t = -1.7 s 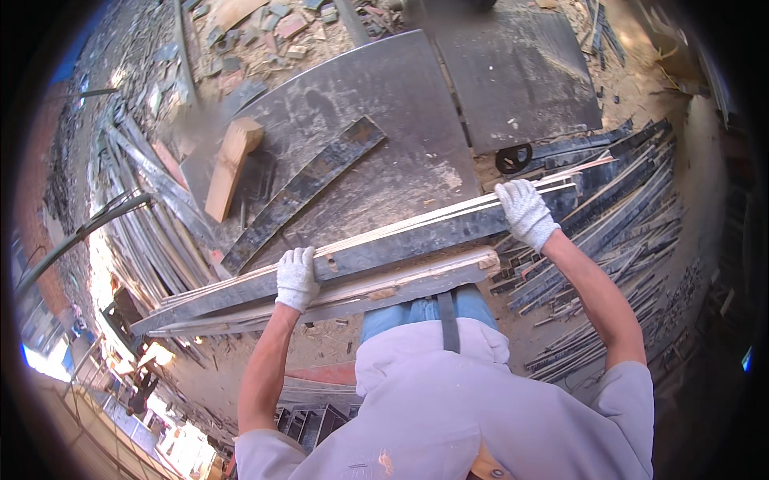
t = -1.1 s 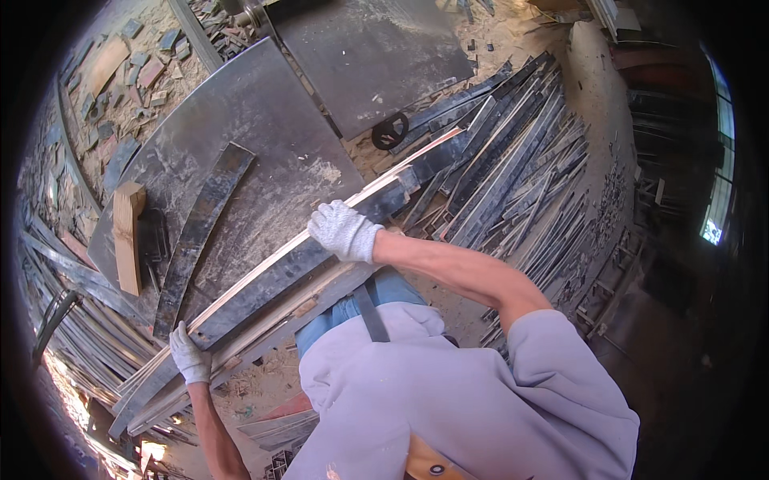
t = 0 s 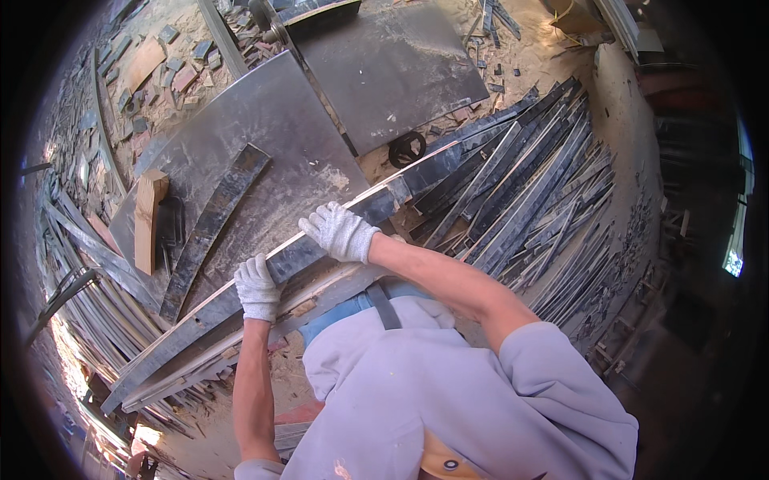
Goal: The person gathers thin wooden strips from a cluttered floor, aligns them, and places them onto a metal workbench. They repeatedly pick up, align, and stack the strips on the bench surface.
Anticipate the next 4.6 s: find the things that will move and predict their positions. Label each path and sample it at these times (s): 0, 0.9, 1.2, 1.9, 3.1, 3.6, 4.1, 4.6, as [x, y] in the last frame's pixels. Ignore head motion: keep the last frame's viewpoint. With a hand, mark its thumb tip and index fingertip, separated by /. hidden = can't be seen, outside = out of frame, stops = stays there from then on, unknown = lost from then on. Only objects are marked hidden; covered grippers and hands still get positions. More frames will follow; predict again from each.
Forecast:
bundle of long plywood strips: [294, 256] [287, 240] [286, 239] [274, 242] [244, 295] [235, 304] stops
short plywood offcut with red patch: hidden hidden hidden hidden [427, 111] [427, 111] [421, 104] [422, 94]
sliding metal saw table: [246, 180] [241, 180] [245, 171] [250, 164] [250, 167] [240, 176] stops
left hand: [275, 276]/[262, 252] [279, 261]/[252, 242] [275, 257]/[252, 242] [272, 252]/[249, 240] [291, 269]/[266, 245] [291, 281]/[262, 252] [294, 283]/[264, 252] [290, 284]/[266, 257]
right hand: [323, 238]/[303, 218] [326, 231]/[309, 208] [322, 231]/[309, 208] [320, 226]/[307, 206] [433, 131]/[451, 95] [459, 148]/[455, 153] [441, 148]/[445, 124] [394, 67]/[398, 31]

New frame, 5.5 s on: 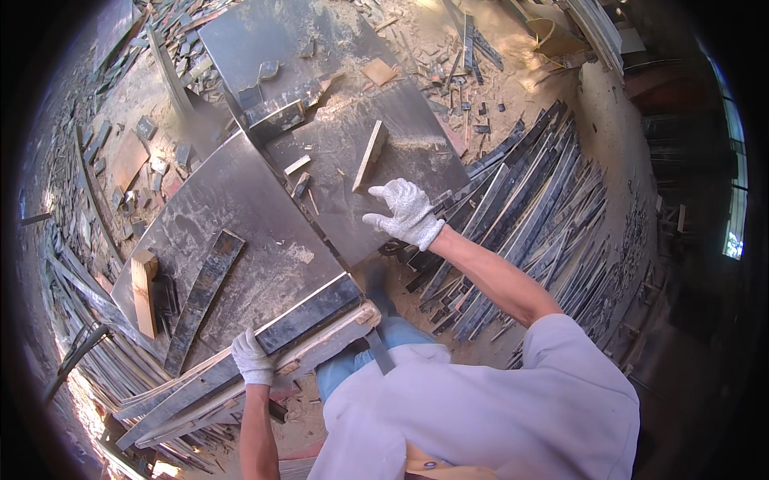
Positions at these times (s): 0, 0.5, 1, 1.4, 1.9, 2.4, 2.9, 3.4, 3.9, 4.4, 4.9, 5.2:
bundle of long plywood strips: [231, 365] [234, 364] [233, 362] [232, 364] [233, 365] [225, 363] [248, 344] [230, 362] [233, 364] stops
short plywood offcut with red patch: [370, 156] [347, 196] [325, 186] [304, 174] [294, 163] [340, 176] hidden hidden hidden hidden hidden hidden
short dark plywood offcut: hidden hidden hidden hidden hidden [267, 91] [274, 92] [280, 93] [316, 155] hidden hidden hidden
short dark plywood scraps: hidden hidden hidden hidden hidden [273, 96] [273, 96] [273, 96] [273, 96] [273, 96] [242, 52] [275, 52]
right hand: [371, 215]/[374, 192] [379, 195]/[352, 172] [353, 188]/[333, 162] [330, 172]/[307, 152] [320, 156]/[301, 142] [347, 198]/[358, 180] [601, 213]/[600, 210] [306, 80]/[279, 74] [345, 165]/[334, 166] [311, 190]/[300, 172] [282, 51]/[290, 30] [286, 40]/[289, 37]

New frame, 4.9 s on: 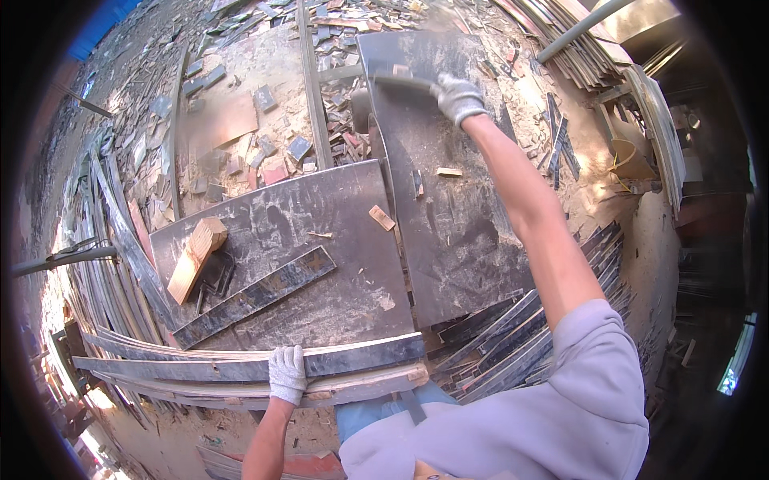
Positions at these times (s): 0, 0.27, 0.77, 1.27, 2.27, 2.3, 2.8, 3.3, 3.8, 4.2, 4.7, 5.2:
bundle of long plywood strips: [252, 366] [253, 366] [238, 356] [237, 357] [268, 418] [272, 421] outside [373, 460] [340, 343] [334, 320] [295, 329] [324, 313]
dark medium-length plywood slat: [256, 296] [256, 296] [237, 303] [256, 296] stops
short dark plywood scraps: [408, 84] [472, 118] hidden hidden hidden hidden hidden hidden hidden hidden hidden hidden
left hand: [303, 367]/[298, 345] [302, 364]/[299, 343] [305, 346]/[303, 334] [303, 347]/[303, 332] [253, 430]/[271, 401] [255, 438]/[273, 409] outside [327, 460]/[297, 465] [323, 369]/[299, 356] [326, 328]/[318, 313] [185, 314]/[160, 307] [189, 317]/[182, 301]
right hand: [430, 97]/[441, 80] [460, 99]/[460, 96] [317, 279]/[298, 245] [372, 363]/[380, 327] [487, 444]/[491, 416] [484, 442]/[489, 417] outside/[371, 477] [436, 461]/[428, 430] [425, 301]/[416, 291] [375, 332]/[366, 290] [393, 308]/[381, 290] [396, 309]/[383, 292]

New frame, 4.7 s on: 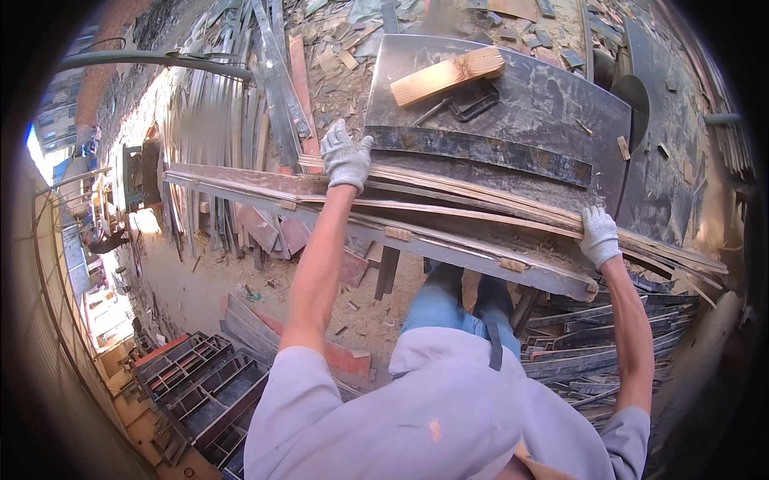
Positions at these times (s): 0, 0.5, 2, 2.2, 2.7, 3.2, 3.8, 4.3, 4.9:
bundle of long plywood strips: [505, 206] [514, 210] [501, 207] [490, 203] [470, 194] [491, 201] [555, 241] [582, 256] [585, 264]
dark medium-length plywood slat: [481, 149] [476, 153] [437, 164] [429, 170] [421, 168] [429, 169] hidden hidden hidden
left hand: [369, 138]/[338, 120] [363, 147]/[364, 128] [313, 157]/[319, 151] [310, 158]/[316, 151] [297, 152]/[312, 147] [312, 155]/[320, 148] [407, 170]/[414, 165] [505, 221]/[494, 192] [511, 236]/[500, 207]
right hand: [582, 237]/[583, 214] [585, 239]/[586, 217] [544, 228]/[543, 172] [542, 222]/[532, 183] [545, 226]/[537, 188] [543, 223]/[538, 189] [614, 272]/[613, 246] [631, 283]/[633, 260] [630, 285]/[631, 262]

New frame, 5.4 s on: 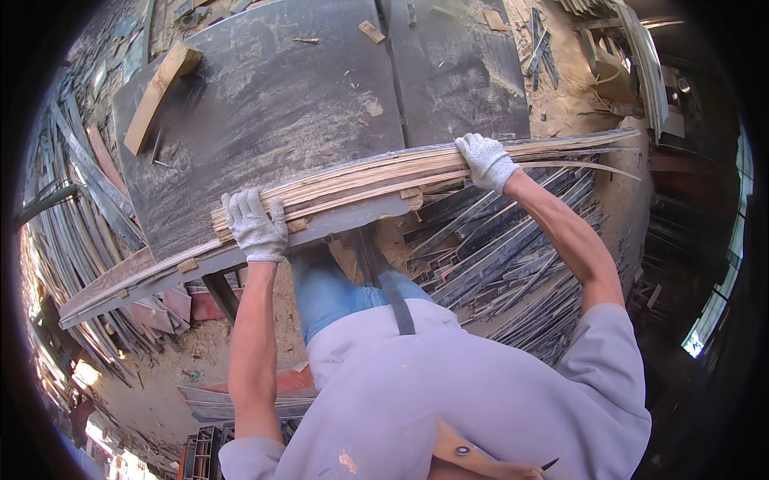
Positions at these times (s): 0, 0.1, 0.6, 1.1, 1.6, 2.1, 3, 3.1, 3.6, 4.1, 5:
bundle of long plywood strips: [427, 168] [428, 167] [430, 149] [438, 141] [437, 137] [436, 137] [437, 127] [526, 157] [544, 152] [525, 76] [449, 110]
stack of short plywood slats: hidden hidden hidden hidden hidden hidden [306, 130] [304, 129] [315, 173] [312, 194] [218, 158]
sliding metal saw table: [270, 114] [266, 104] [256, 79] [251, 74] [248, 63] [251, 56] [249, 51] [249, 51] [246, 93] [253, 120] [258, 122]
left hand: [276, 199]/[257, 189] [274, 197]/[255, 187] [272, 184]/[256, 171] [286, 228]/[262, 171] [278, 221]/[258, 170] [280, 216]/[260, 168] [284, 204]/[264, 155] [287, 200]/[265, 152] [316, 229]/[280, 170] [324, 218]/[315, 168] [317, 167]/[300, 166]
right hand: [473, 163]/[461, 145] [473, 162]/[462, 144] [468, 144]/[462, 124] [461, 139]/[457, 118] [460, 134]/[455, 113] [464, 132]/[457, 114] [468, 126]/[465, 104] [474, 138]/[472, 115] [523, 167]/[532, 144] [508, 105]/[501, 74] [365, 186]/[348, 140]

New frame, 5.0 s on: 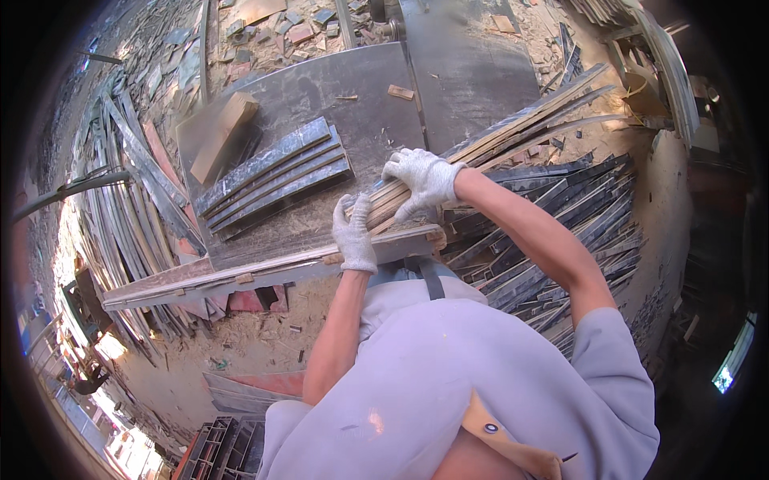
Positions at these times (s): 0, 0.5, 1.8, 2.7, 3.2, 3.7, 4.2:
bundle of long plywood strips: [475, 152] [486, 155] [429, 172] [448, 158] [456, 156] [428, 160] [460, 130]
small dark plywood piece: hidden [352, 160] [316, 111] stops
long dark plywood strip: hidden hidden hidden [481, 155] [488, 146] [526, 126] [660, 162]
left hand: [362, 197]/[349, 193] [371, 202]/[345, 196] [254, 226]/[265, 225] [252, 223]/[264, 222] [256, 220]/[269, 218] [258, 216]/[261, 208] [263, 211]/[259, 202]
right hand: [401, 216]/[388, 176] [362, 142]/[375, 148] [505, 168]/[506, 165] [495, 156]/[497, 145] [506, 128]/[511, 135] [578, 104]/[574, 110] [707, 172]/[710, 166]

